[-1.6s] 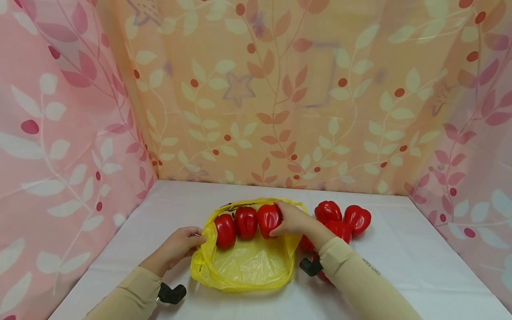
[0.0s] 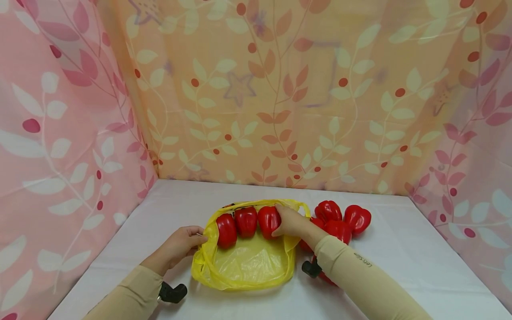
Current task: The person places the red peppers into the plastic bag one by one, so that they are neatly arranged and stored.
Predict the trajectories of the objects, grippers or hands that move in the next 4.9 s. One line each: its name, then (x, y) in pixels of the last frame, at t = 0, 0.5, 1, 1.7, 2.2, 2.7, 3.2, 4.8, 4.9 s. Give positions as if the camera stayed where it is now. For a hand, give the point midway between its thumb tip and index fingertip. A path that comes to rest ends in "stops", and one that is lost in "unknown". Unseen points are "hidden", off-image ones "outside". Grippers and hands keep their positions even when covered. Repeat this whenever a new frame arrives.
right hand: (272, 220) (274, 217) (282, 213) (316, 213) (333, 222) (341, 230) (341, 235) (344, 229) (343, 223)

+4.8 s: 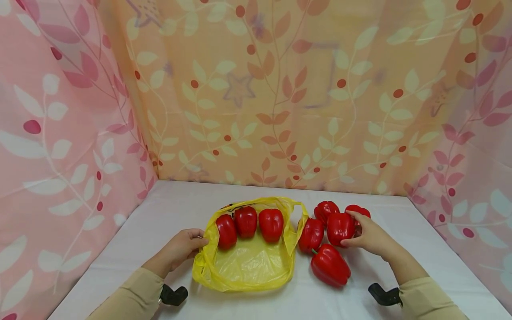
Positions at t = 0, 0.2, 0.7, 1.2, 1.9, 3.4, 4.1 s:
red bell pepper: (341, 229) (339, 224) (320, 209) (286, 207) (246, 227) (227, 261) (227, 261)
right hand: (343, 229) (342, 223) (322, 208) (286, 206) (245, 224) (229, 263) (229, 262)

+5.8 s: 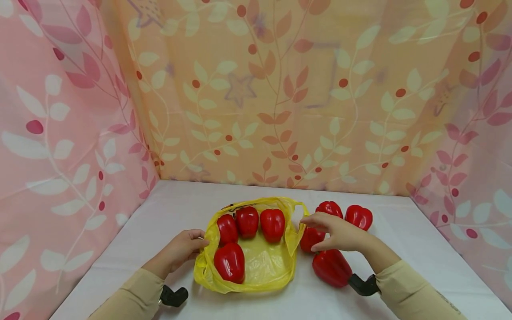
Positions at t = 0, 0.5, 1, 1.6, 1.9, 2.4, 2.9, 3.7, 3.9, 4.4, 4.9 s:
red bell pepper: (332, 268) (332, 268) (332, 268) (332, 268) (336, 272) (335, 270) (336, 256) (302, 228) (289, 226) (264, 231) (256, 241)
right hand: (306, 237) (323, 249) (333, 255) (341, 263) (340, 267) (340, 266) (340, 253) (305, 226) (292, 224) (264, 228) (256, 239)

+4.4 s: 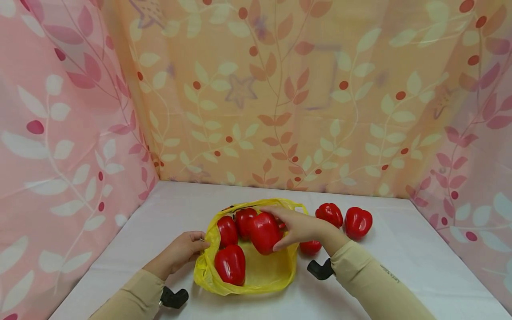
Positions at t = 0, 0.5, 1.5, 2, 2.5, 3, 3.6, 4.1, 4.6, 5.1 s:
red bell pepper: (265, 233) (257, 243) (256, 256) stops
right hand: (265, 230) (256, 241) (255, 255) (255, 256) (261, 244) (275, 236) (299, 226) (318, 226) (320, 231) (314, 235)

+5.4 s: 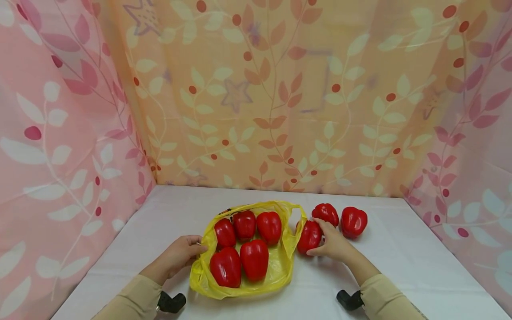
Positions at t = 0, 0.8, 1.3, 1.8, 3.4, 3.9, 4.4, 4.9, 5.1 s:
red bell pepper: (309, 237) (316, 231) (325, 219) (320, 211) (280, 238) (278, 247) (278, 252) stops
right hand: (309, 236) (317, 232) (327, 220) (322, 212) (280, 237) (278, 246) (278, 253) stops

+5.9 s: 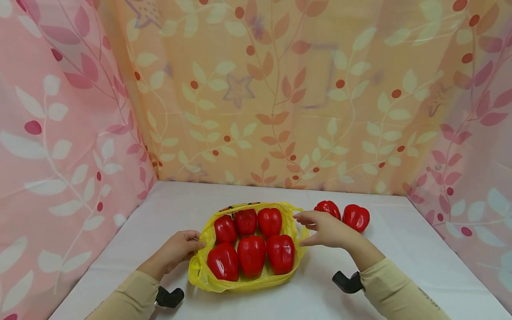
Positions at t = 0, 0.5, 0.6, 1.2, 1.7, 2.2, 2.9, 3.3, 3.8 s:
right hand: (296, 232) (319, 216) (324, 214) (351, 205) (361, 205) (360, 211) (359, 217) stops

